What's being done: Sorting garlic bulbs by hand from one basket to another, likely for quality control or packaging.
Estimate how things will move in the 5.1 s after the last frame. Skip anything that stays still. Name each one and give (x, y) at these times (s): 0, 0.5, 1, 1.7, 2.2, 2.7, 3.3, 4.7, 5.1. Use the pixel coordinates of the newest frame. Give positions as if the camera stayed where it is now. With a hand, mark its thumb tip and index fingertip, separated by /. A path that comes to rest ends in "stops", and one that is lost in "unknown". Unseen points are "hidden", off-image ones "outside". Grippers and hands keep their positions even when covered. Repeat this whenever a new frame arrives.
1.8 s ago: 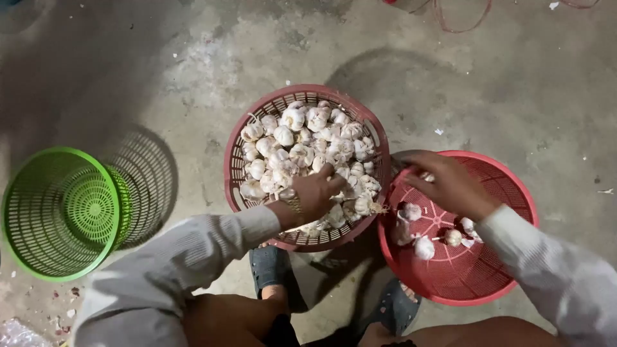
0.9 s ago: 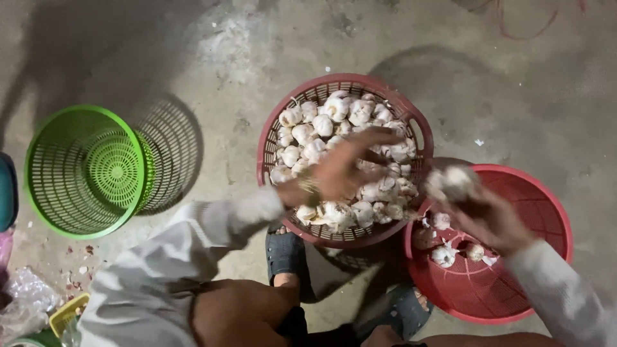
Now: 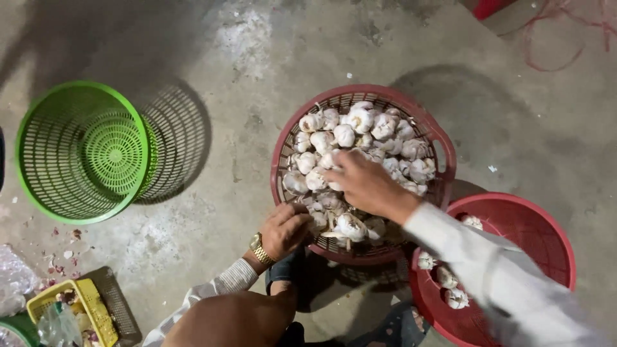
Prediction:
white garlic bulb: (331, 161) (466, 183) (553, 189) outside outside outside hidden hidden hidden
white garlic bulb: hidden hidden (323, 152) (430, 220) (496, 266) hidden hidden hidden hidden
pair of garlic bulbs: hidden hidden hidden hidden hidden hidden hidden (415, 191) (425, 261)
left hand: (311, 225)/(311, 216) (335, 176)/(338, 147) (305, 165)/(327, 150) (427, 235)/(437, 213) (425, 263)/(448, 254) (298, 152)/(303, 140) (297, 210)/(276, 180) (313, 250)/(306, 229) (312, 250)/(307, 230)
right hand: (346, 176)/(322, 172) (480, 253)/(474, 244) (509, 163)/(519, 161) (588, 196)/(591, 198) (613, 203)/outside (612, 253)/outside (440, 168)/(428, 153) (434, 210)/(418, 173) (455, 210)/(442, 181)

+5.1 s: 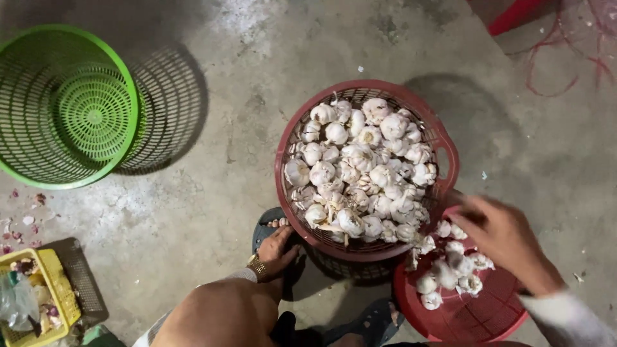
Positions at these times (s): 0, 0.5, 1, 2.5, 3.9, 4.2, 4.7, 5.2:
white garlic bulb: (417, 153) (394, 154) hidden hidden hidden hidden hidden hidden
right hand: (451, 226)/(442, 195) (393, 176)/(385, 145) (389, 169)/(399, 149) (360, 207)/(351, 188) (387, 228)/(384, 219) (368, 206)/(368, 196) (372, 196)/(358, 177) (360, 193)/(357, 172)

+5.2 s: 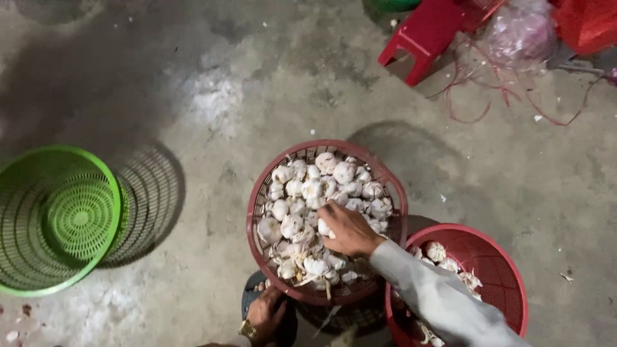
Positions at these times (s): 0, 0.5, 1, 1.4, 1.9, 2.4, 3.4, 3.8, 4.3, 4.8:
white garlic bulb: (327, 227) (449, 272) hidden hidden hidden hidden hidden hidden hidden hidden
handful of garlic bulbs: hidden hidden hidden hidden hidden (272, 224) (293, 221) (416, 264) hidden hidden
pair of garlic bulbs: hidden hidden hidden hidden hidden hidden hidden (287, 255) (283, 229) (239, 249)
left hand: (286, 302)/(286, 287) (287, 301)/(289, 288) (289, 299)/(288, 286) (287, 296)/(285, 287) (287, 296)/(284, 288) (287, 297)/(285, 289) (260, 282)/(263, 277) (287, 264)/(289, 249) (288, 241)/(280, 223) (244, 242)/(247, 237)
right hand: (325, 236)/(318, 217) (441, 278)/(432, 261) (307, 283)/(301, 273) (333, 221)/(327, 216) (289, 213)/(283, 209) (287, 225)/(274, 223) (305, 242)/(288, 228) (432, 285)/(405, 263) (368, 269)/(358, 261) (319, 256)/(312, 248)

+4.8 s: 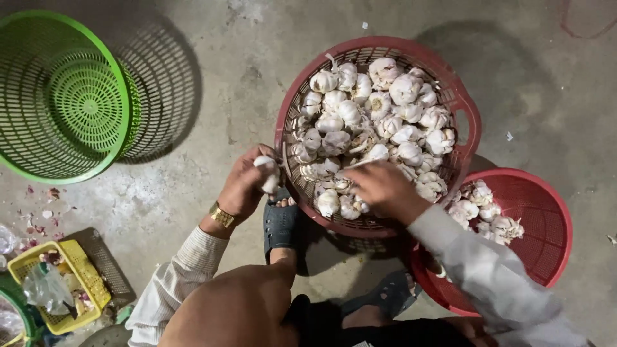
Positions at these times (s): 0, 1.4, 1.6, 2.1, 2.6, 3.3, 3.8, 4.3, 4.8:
pair of garlic bulbs: (267, 173) (312, 180) (297, 175) (416, 240) hidden hidden hidden hidden hidden
white garlic bulb: (328, 202) (345, 195) (346, 200) (465, 235) hidden hidden hidden hidden hidden
white garlic bulb: (324, 81) (324, 81) (324, 81) (324, 81) (324, 81) (324, 85) (440, 126) hidden hidden
left hand: (274, 166)/(277, 160) (314, 170)/(330, 150) (294, 162)/(310, 147) (430, 224)/(442, 215) (391, 302)/(392, 300) (332, 228)/(327, 222) (326, 117)/(331, 122) (346, 156)/(339, 139) (352, 162)/(355, 145)
right hand: (354, 188)/(347, 178) (355, 208)/(334, 198) (352, 218)/(339, 184) (484, 250)/(454, 216) (514, 219)/(513, 196) (326, 96)/(313, 68) (446, 97)/(441, 96) (394, 177)/(396, 160) (391, 149)/(391, 121)

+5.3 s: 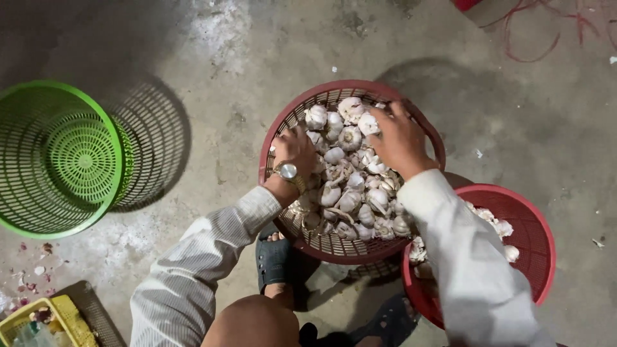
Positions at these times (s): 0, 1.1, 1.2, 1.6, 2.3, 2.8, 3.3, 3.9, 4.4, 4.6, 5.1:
handful of garlic bulbs: (294, 145) (332, 190) (350, 218) (451, 260) hidden hidden hidden hidden hidden hidden hidden
handful of garlic bulbs: hidden hidden hidden hidden (408, 165) (383, 136) (376, 193) (373, 197) (375, 195) (390, 212) (452, 240)
left hand: (308, 150)/(301, 143) (327, 199)/(332, 177) (350, 224)/(356, 206) (367, 241)/(380, 226) (308, 169)/(310, 150) (331, 222)/(343, 195) (304, 177)/(305, 177) (335, 205)/(338, 196) (327, 168)/(329, 159) (384, 210)/(389, 201) (398, 151)/(394, 147)
right hand: (372, 143)/(374, 118) (409, 233)/(391, 211) (392, 226)/(360, 213) (457, 269)/(453, 247) (404, 171)/(399, 157) (375, 146)/(381, 126) (377, 209)/(366, 189) (373, 212)/(366, 185) (367, 209)/(369, 178) (366, 207)/(355, 183) (470, 243)/(467, 225)

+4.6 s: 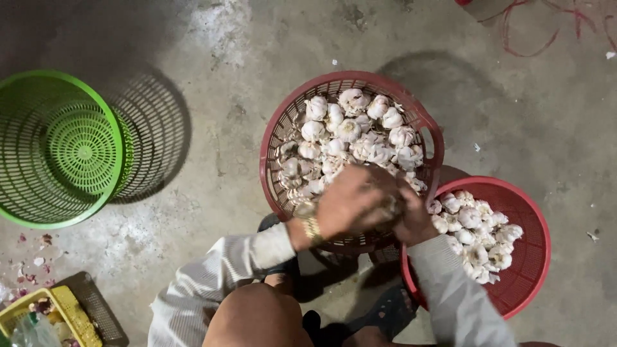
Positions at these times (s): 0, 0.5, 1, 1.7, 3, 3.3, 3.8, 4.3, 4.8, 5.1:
handful of garlic bulbs: (390, 200) (451, 229) (491, 231) hidden hidden hidden hidden hidden hidden hidden
handful of garlic bulbs: hidden hidden hidden hidden hidden (414, 156) (406, 137) (400, 139) (420, 222) (480, 253)
left hand: (385, 199)/(390, 189) (399, 141)/(395, 136) (361, 120)/(357, 99) (324, 156)/(328, 147) (305, 156)/(325, 124) (312, 157)/(312, 133) (370, 161)/(374, 153) (355, 152)/(359, 143) (408, 235)/(418, 221) (379, 243)/(403, 241)
right hand: (368, 194)/(357, 172) (468, 232)/(466, 214) (475, 232)/(491, 221) (391, 195)/(387, 166) (452, 217)/(460, 198) (418, 167)/(415, 157) (402, 161)/(407, 136) (392, 152)/(397, 129) (425, 219)/(421, 190) (464, 259)/(476, 234)

